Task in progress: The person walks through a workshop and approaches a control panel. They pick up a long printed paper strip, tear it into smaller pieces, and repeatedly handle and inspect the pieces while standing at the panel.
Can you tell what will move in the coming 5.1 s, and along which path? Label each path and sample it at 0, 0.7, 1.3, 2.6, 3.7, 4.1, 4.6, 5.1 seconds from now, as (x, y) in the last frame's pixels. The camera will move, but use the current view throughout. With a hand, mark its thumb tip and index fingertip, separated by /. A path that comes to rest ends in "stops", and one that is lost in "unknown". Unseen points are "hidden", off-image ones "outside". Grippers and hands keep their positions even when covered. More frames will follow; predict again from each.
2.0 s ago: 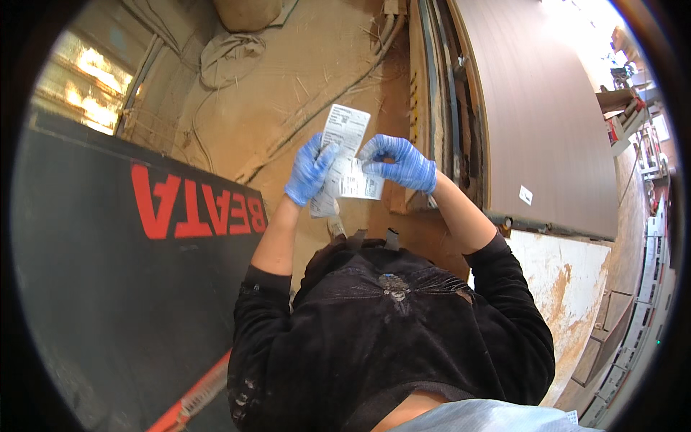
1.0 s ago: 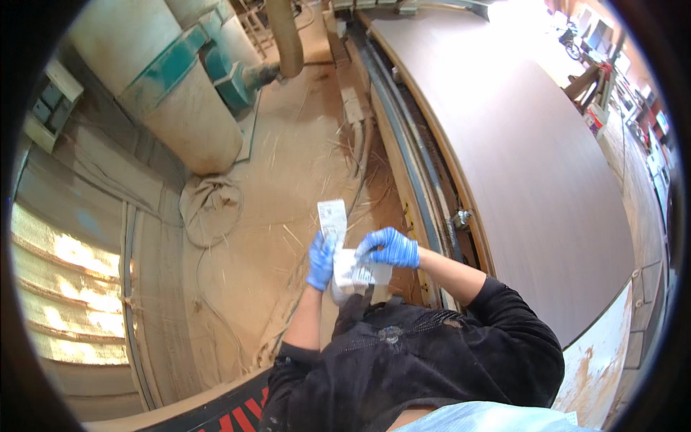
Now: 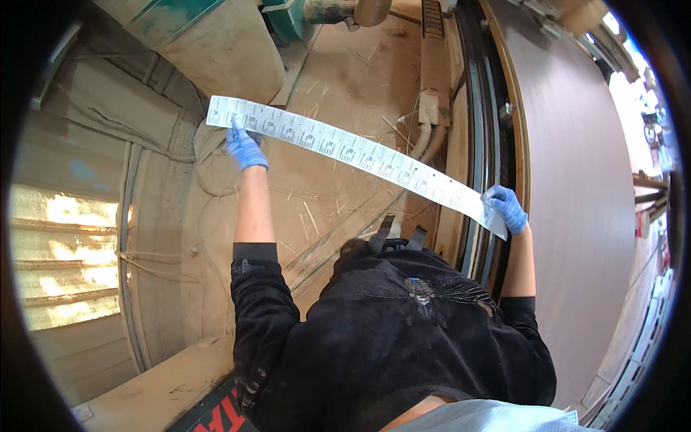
white printed label strip: (356, 151) (335, 65) (334, 42) (367, 1) (343, 13) (344, 22) stops
left hand: (234, 117)/(237, 113) (257, 49)/(259, 48) (270, 43)/(289, 42) outside (337, 14)/(340, 15) stops
right hand: (486, 200)/(485, 197) (435, 89)/(434, 88) (389, 34)/(389, 33) outside (354, 1)/(355, 0) outside stops

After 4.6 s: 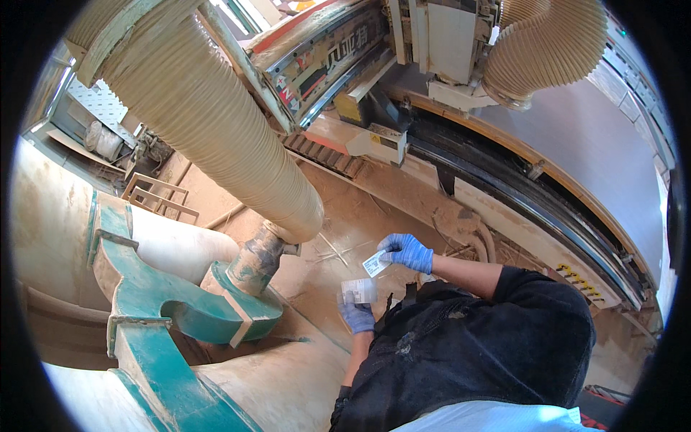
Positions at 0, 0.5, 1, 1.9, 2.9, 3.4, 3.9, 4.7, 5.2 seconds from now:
white printed label strip: (358, 291) (358, 291) (358, 292) (359, 293) (361, 284) (363, 273) (372, 266) (415, 280) (477, 281)
small white adhesive label: (377, 262) (374, 262) (373, 263) (376, 265) (389, 208) (398, 85) hidden hidden hidden
left hand: (349, 294)/(339, 289) (347, 293)/(337, 289) (348, 293)/(338, 289) (348, 296)/(339, 291) (350, 286)/(341, 282) (355, 274)/(350, 273) (362, 266)/(355, 268) (409, 271)/(404, 262) (485, 288)/(485, 279)
right hand: (382, 258)/(380, 251) (379, 257)/(377, 249) (379, 257)/(377, 250) (380, 261)/(378, 252) (397, 204)/(397, 195) (402, 89)/(403, 85) (385, 91)/(393, 78) (473, 332)/(475, 334) (501, 397)/(496, 396)

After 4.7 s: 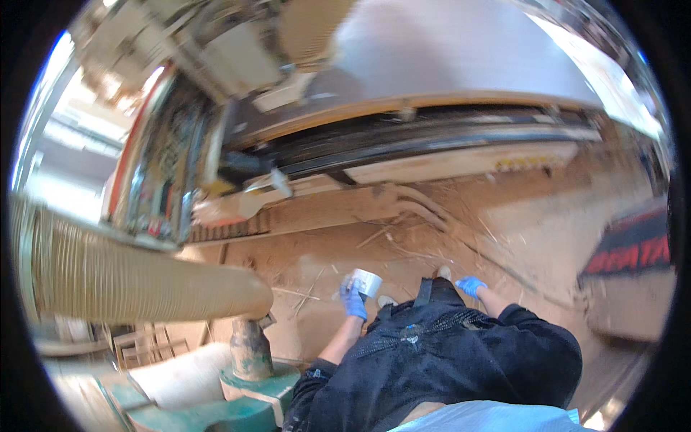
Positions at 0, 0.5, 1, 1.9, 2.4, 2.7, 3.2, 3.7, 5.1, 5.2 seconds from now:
white printed label strip: (366, 283) (425, 239) (504, 216) (639, 166) (642, 150) (643, 144) (650, 141) (652, 142) (661, 155) (661, 151)
left hand: (355, 280)/(346, 276) (437, 239)/(431, 232) (526, 221)/(523, 213) (639, 159)/(638, 153) (644, 151)/(642, 140) (645, 143)/(643, 135) (650, 131)/(649, 125) (653, 128)/(653, 124) (662, 155)/(662, 157) (660, 147)/(660, 148)
right hand: (455, 282)/(459, 282) (528, 309)/(524, 310) (562, 269)/(556, 269) (619, 243)/(617, 244) (643, 159)/(642, 157) (644, 152)/(643, 151) (650, 156)/(649, 155) (651, 163)/(650, 162) (663, 157)/(663, 158) (663, 156)/(663, 157)

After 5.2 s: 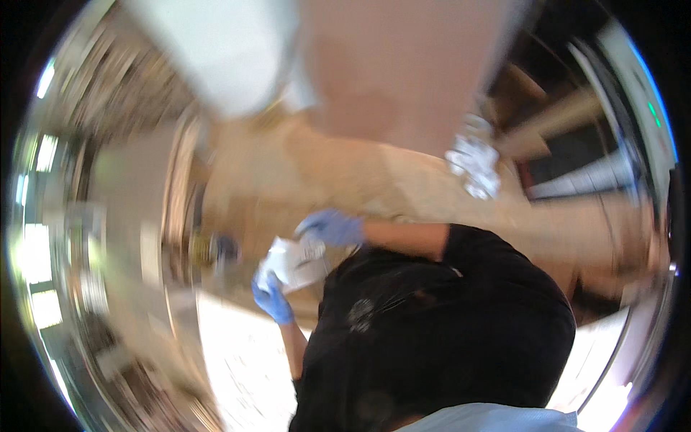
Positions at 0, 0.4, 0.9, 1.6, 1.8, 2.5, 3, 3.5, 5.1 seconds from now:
white printed label strip: (294, 264) (273, 366) hidden hidden hidden hidden hidden hidden hidden
long printed paper strip: (583, 178) (583, 178) (583, 178) (583, 178) (603, 178) (620, 144) (609, 134) (600, 135) (599, 135)
left hand: (272, 278)/(262, 272) (273, 382)/(274, 384) (286, 182)/(288, 177) (597, 170)/(598, 155) (608, 180)/(610, 172) (634, 131)/(638, 135) (634, 117)/(640, 119) (625, 117)/(630, 118) (621, 112)/(626, 112)
right hand: (309, 240)/(301, 235) (299, 249)/(296, 246) (439, 195)/(437, 190) (611, 212)/(613, 212) (629, 181)/(633, 182) (635, 165)/(636, 165) (602, 144)/(598, 141) (593, 150)/(589, 147) (598, 153)/(594, 151)

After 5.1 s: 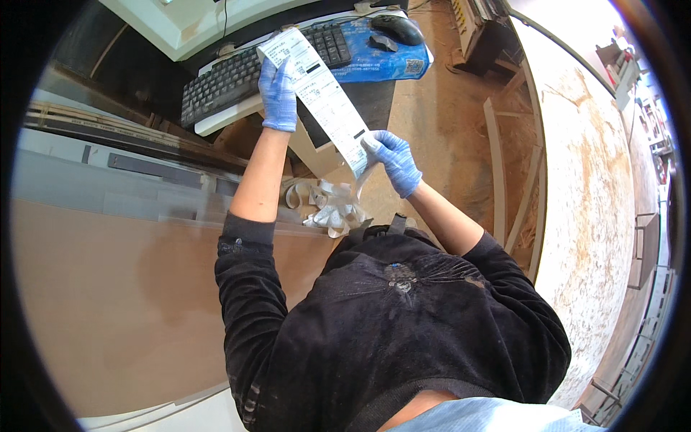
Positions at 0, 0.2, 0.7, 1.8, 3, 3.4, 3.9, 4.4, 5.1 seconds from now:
long printed paper strip: (329, 108) (332, 113) (415, 147) (319, 105) (314, 94) (315, 96) (382, 136) (378, 132) (313, 98)
short printed paper strip: hidden hidden (255, 115) (248, 65) (259, 67) (262, 66) (273, 81) (344, 105) (239, 73)
short printed paper strip: hidden hidden hidden hidden hidden hidden (264, 51) (348, 139) (271, 54)
left hand: (287, 61)/(286, 46) (269, 60)/(272, 49) (177, 95)/(192, 81) outside (235, 1)/(239, 0) (240, 8)/(243, 6) (193, 49)/(194, 42) (350, 98)/(345, 58) outside
right hand: (368, 142)/(361, 142) (372, 140)/(369, 141) (434, 108)/(431, 109) (350, 160)/(344, 155) (338, 124)/(335, 116) (334, 98)/(331, 99) (397, 72)/(389, 76) (394, 56)/(377, 55) (336, 146)/(329, 142)

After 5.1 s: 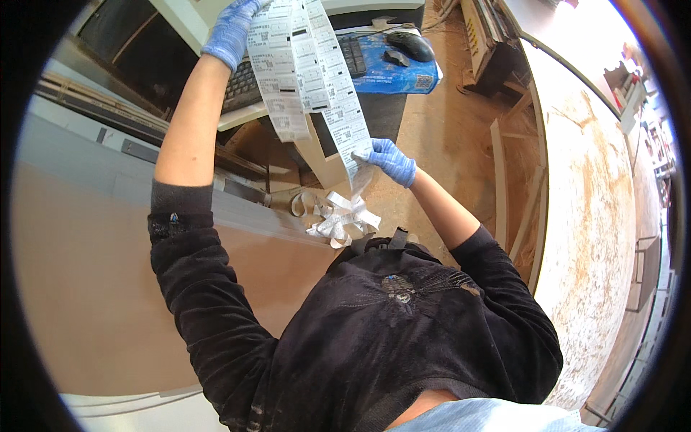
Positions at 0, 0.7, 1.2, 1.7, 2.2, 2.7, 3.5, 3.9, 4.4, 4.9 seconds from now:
long printed paper strip: (343, 108) (340, 116) (342, 123) (341, 119) (340, 116) (341, 117) (346, 126) (347, 130) stops
short printed paper strip: (276, 76) (265, 75) (263, 71) (260, 66) (261, 67) (261, 65) (256, 67) (250, 67) stops
short printed paper strip: (309, 63) (292, 61) (287, 58) (286, 55) (287, 53) (286, 54) (282, 55) (278, 61) stops
right hand: (357, 156)/(350, 151) (367, 164)/(362, 161) (373, 174)/(368, 169) (377, 176)/(372, 173) (377, 174)/(373, 171) (378, 173)/(374, 171) (384, 181)/(379, 177) (388, 185)/(382, 182) stops

